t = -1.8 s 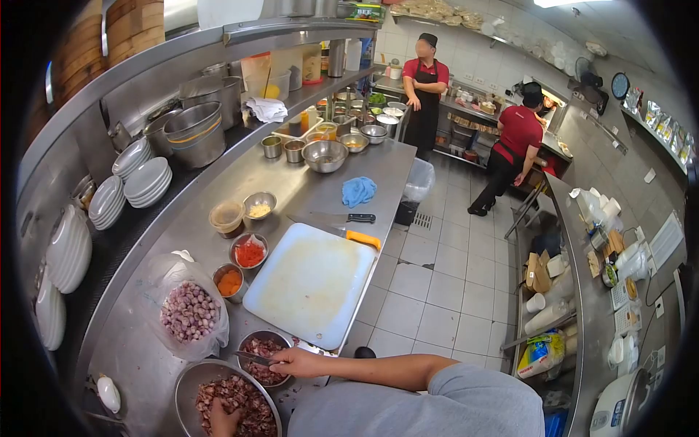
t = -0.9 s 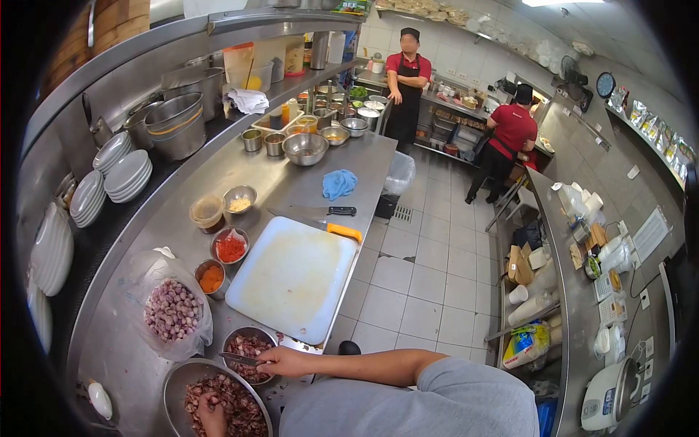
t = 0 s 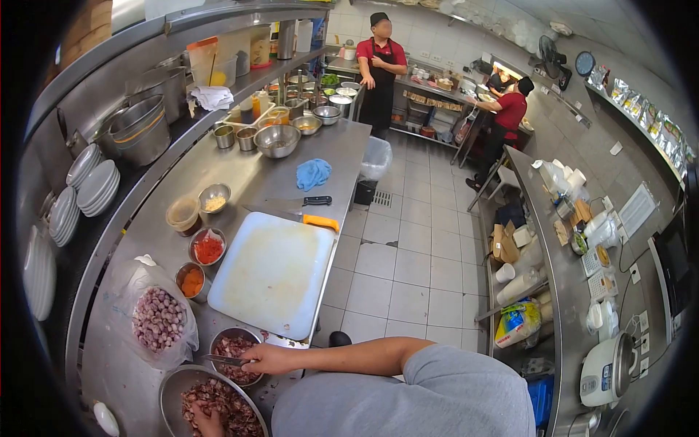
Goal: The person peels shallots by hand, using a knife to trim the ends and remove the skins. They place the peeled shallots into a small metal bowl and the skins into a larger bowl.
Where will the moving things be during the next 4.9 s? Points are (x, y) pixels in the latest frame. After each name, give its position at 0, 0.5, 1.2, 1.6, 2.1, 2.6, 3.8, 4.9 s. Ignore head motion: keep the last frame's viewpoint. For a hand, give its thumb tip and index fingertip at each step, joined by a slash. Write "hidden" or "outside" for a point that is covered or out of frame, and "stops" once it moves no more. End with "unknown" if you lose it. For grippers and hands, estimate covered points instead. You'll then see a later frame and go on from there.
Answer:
small knife with yellow handle: (234, 361) (234, 361) (234, 364) (234, 362) (232, 362) (233, 361) (240, 355) (234, 341)
left hand: (215, 408)/(208, 402) (213, 408)/(204, 402) (192, 404)/(179, 397) (200, 408)/(185, 398) (203, 406)/(189, 396) (203, 402)/(190, 392) (228, 365)/(229, 363) (240, 360)/(232, 358)
right hand: (246, 370)/(243, 368) (246, 369)/(244, 367) (246, 373)/(244, 370) (247, 370)/(245, 367) (245, 371)/(244, 369) (246, 369)/(244, 367) (245, 377)/(237, 362) (237, 354)/(238, 353)

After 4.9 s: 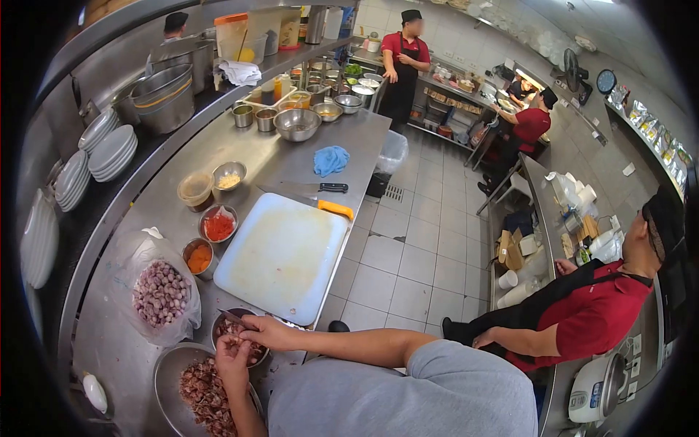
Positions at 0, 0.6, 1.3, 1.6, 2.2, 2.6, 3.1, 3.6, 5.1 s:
small knife with yellow handle: (240, 321) (249, 317) (243, 324) (244, 319) (234, 344) (235, 344) (232, 337) (238, 337) (243, 336)
shallot: (236, 338) (217, 337) (235, 346) (229, 344) (221, 346) (222, 347) (230, 339) (229, 338) hidden
left hand: (244, 342)/(236, 339) (217, 341)/(209, 332) (241, 352)/(237, 348) (236, 348)/(230, 339) (228, 348)/(218, 332) (226, 347)/(220, 334) (234, 346)/(225, 333) (231, 344)/(224, 338) (201, 399)/(196, 393)
right hand: (242, 335)/(243, 334) (239, 340)/(232, 322) (236, 346)/(234, 340) (236, 340)/(230, 332) (240, 350)/(224, 333) (241, 350)/(225, 332) (238, 343)/(230, 333) (239, 344)/(230, 335) (253, 343)/(237, 332)

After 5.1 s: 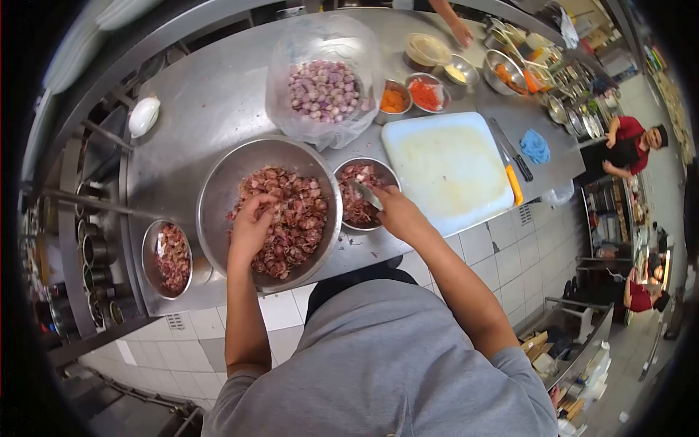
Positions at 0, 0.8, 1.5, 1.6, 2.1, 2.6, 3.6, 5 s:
small knife with yellow handle: (370, 197) (387, 207) (387, 207) (387, 207) (387, 207) (387, 207) (382, 202) (389, 197)
left hand: (270, 209)/(271, 200) (533, 274)/(547, 255) (540, 280)/(530, 279) (515, 273)/(506, 269) (497, 245)/(492, 246) (511, 253)/(511, 252) (289, 225)/(279, 202) (275, 213)/(268, 218)
right hand: (380, 213)/(376, 190) (542, 255)/(521, 241) (478, 310)/(475, 311) (469, 322)/(466, 325) (515, 289)/(514, 287) (531, 268)/(530, 273) (416, 230)/(411, 213) (418, 222)/(411, 218)

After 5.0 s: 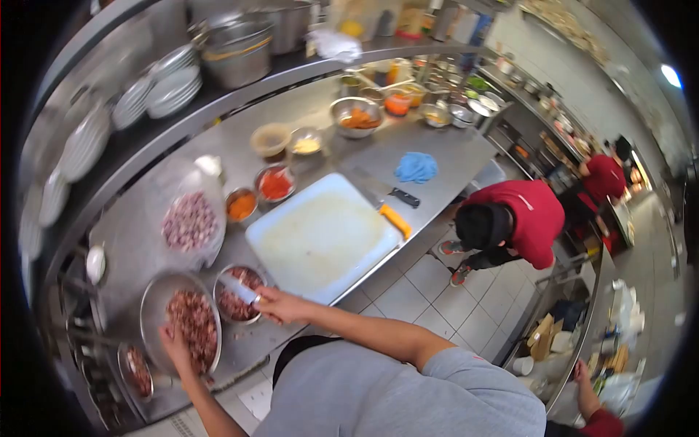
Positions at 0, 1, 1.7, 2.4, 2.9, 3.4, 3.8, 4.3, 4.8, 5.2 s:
small knife with yellow handle: (247, 293) (228, 311) (228, 303) (183, 320) (198, 306) (195, 298) (218, 283) (204, 301) stops
shallot: hidden hidden hidden hidden hidden (187, 319) (186, 302) (187, 298) (189, 302) (191, 304)
left hand: (175, 325)/(174, 330) (164, 320)/(170, 323) (166, 320)/(173, 325) (170, 319)/(172, 313) (174, 329)/(172, 323) (191, 329)/(189, 314) (184, 305)/(186, 295) (186, 304)/(185, 292) (194, 310)/(190, 297) (191, 310)/(191, 297)
right hand: (255, 308)/(254, 306) (222, 328)/(225, 329) (221, 316)/(224, 317) (180, 334)/(175, 316) (188, 325)/(190, 308) (179, 319)/(189, 313) (200, 304)/(202, 300) (198, 315)/(194, 296) (197, 318)/(193, 298) (200, 312)/(192, 299)

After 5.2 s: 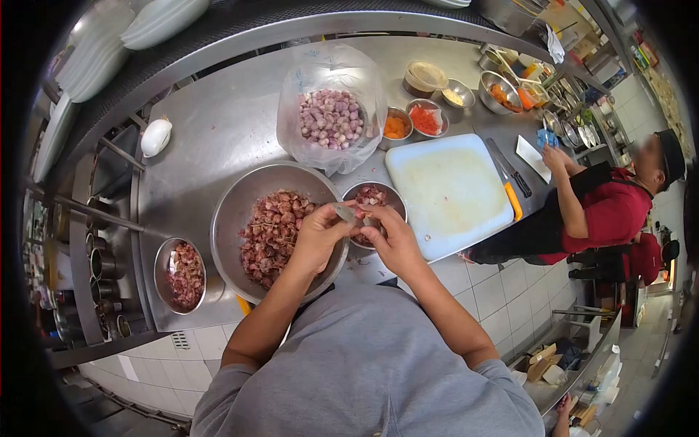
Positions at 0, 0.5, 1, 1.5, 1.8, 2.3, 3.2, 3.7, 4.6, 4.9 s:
small knife with yellow handle: (352, 219) (368, 212) (367, 208) (373, 206) (372, 208) (357, 217) (359, 211) (370, 213) (378, 203) (380, 202)
shallot: (356, 214) (356, 213) (353, 210) (350, 204) (352, 207) (353, 207) (362, 214) (362, 213) (368, 206) (350, 211)
left hand: (352, 222)/(354, 205) (353, 216)/(354, 201) (347, 211)/(351, 198) (344, 204)/(345, 191) (349, 210)/(347, 193) (349, 214)/(350, 199) (359, 221)/(359, 203) (361, 221)/(362, 201) (360, 216)/(363, 202) (346, 202)/(354, 198)
right hand: (369, 227)/(366, 209) (374, 216)/(367, 214) (373, 213)/(369, 197) (380, 210)/(380, 197) (378, 218)/(378, 213) (368, 233)/(365, 204) (368, 227)/(367, 202) (374, 221)/(371, 213) (383, 210)/(379, 207) (386, 210)/(383, 207)

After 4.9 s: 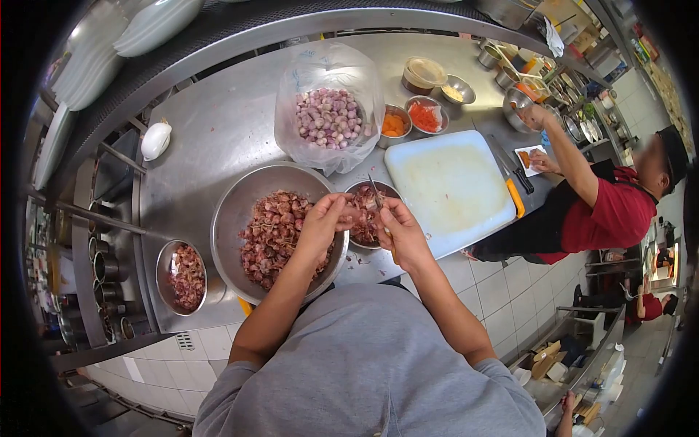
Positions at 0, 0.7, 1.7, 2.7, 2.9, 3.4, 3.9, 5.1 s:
small knife with yellow handle: (378, 201) (379, 204) (364, 212) (365, 213) (365, 214) (374, 201) (364, 214) (374, 219)
shallot: (347, 211) (366, 207) (358, 211) (363, 207) (362, 204) (366, 213) (358, 217) (359, 221)
left hand: (344, 201)/(351, 198) (362, 210)/(368, 204) (359, 209)/(364, 197) (351, 206)/(357, 200) (356, 208)/(361, 198) (363, 213)/(371, 209) (359, 211)/(365, 209) (364, 215)/(371, 204)
right hand: (383, 209)/(380, 206) (385, 213)/(379, 212) (371, 228)/(372, 199) (372, 229)/(371, 201) (371, 229)/(369, 202) (381, 219)/(379, 196) (371, 229)/(368, 203) (379, 232)/(376, 206)

